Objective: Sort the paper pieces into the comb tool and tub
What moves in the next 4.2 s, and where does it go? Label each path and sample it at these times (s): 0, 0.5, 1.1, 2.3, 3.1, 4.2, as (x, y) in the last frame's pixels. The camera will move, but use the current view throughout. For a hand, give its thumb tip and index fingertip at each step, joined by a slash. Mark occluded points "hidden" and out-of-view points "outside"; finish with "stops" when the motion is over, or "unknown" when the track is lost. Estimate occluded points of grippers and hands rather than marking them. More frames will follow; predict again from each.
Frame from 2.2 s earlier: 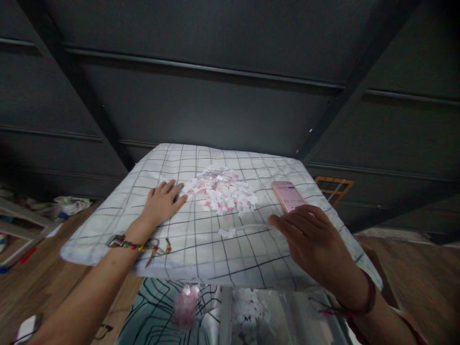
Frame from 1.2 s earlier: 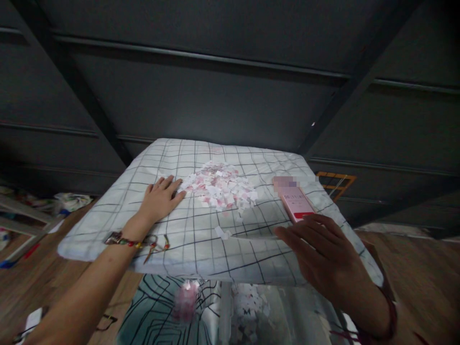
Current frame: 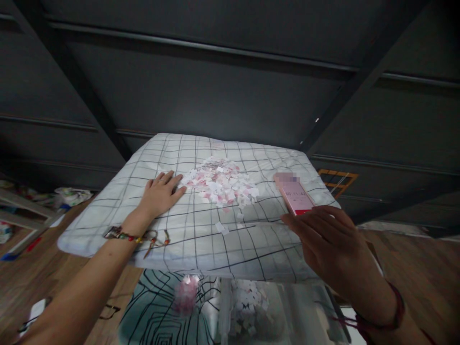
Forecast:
clear plastic comb: (262, 220) (248, 212) (255, 220) (247, 223) (256, 243) (255, 215)
right hand: (302, 226)/(281, 223) (288, 213)/(261, 211) (295, 223)/(274, 220) (281, 219)/(262, 223) (296, 230)/(279, 240) (292, 217)/(269, 211)

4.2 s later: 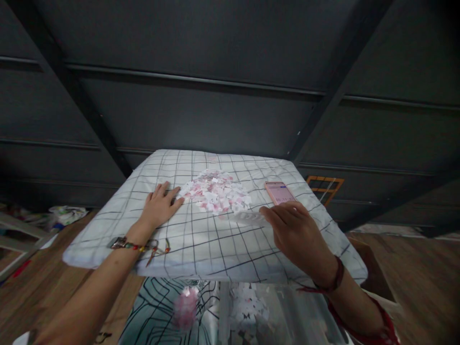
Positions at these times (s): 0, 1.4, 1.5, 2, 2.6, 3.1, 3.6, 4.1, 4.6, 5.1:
clear plastic comb: (246, 218) (235, 211) (236, 215) (239, 217) (238, 215) (235, 220) (235, 226) (250, 214) (242, 226) (246, 219)
left hand: (182, 199)/(178, 189) (182, 199)/(178, 189) (182, 199)/(179, 189) (180, 197)/(177, 187) (174, 193)/(175, 193) (180, 197)/(181, 200) stops
right hand: (276, 218)/(258, 214) (264, 214)/(245, 210) (266, 216)/(248, 213) (266, 216)/(249, 213) (268, 215)/(251, 211) (266, 219)/(250, 216) (265, 221)/(247, 220) (275, 214)/(259, 211) (273, 222)/(254, 220) (277, 219)/(256, 215)

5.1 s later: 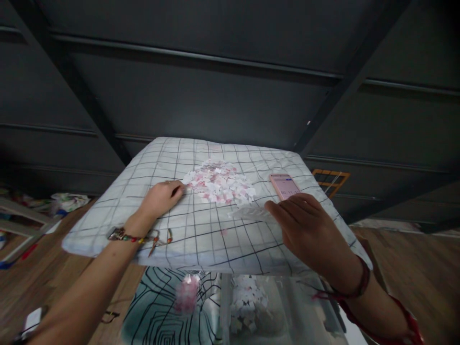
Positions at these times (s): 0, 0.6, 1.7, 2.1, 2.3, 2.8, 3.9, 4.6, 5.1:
clear plastic comb: (252, 212) (275, 225) (289, 249) (252, 214) (243, 223) (252, 199) (258, 206) (259, 209) (253, 205)
left hand: (183, 189)/(184, 192) (183, 188)/(183, 192) (179, 186)/(173, 178) stops
right hand: (285, 213)/(263, 208) (316, 230)/(293, 225) (338, 253)/(306, 252) (280, 220)/(263, 213) (277, 230)/(256, 224) (281, 200)/(267, 198) (288, 208)/(271, 204) (290, 210)/(274, 207) (281, 206)/(268, 202)

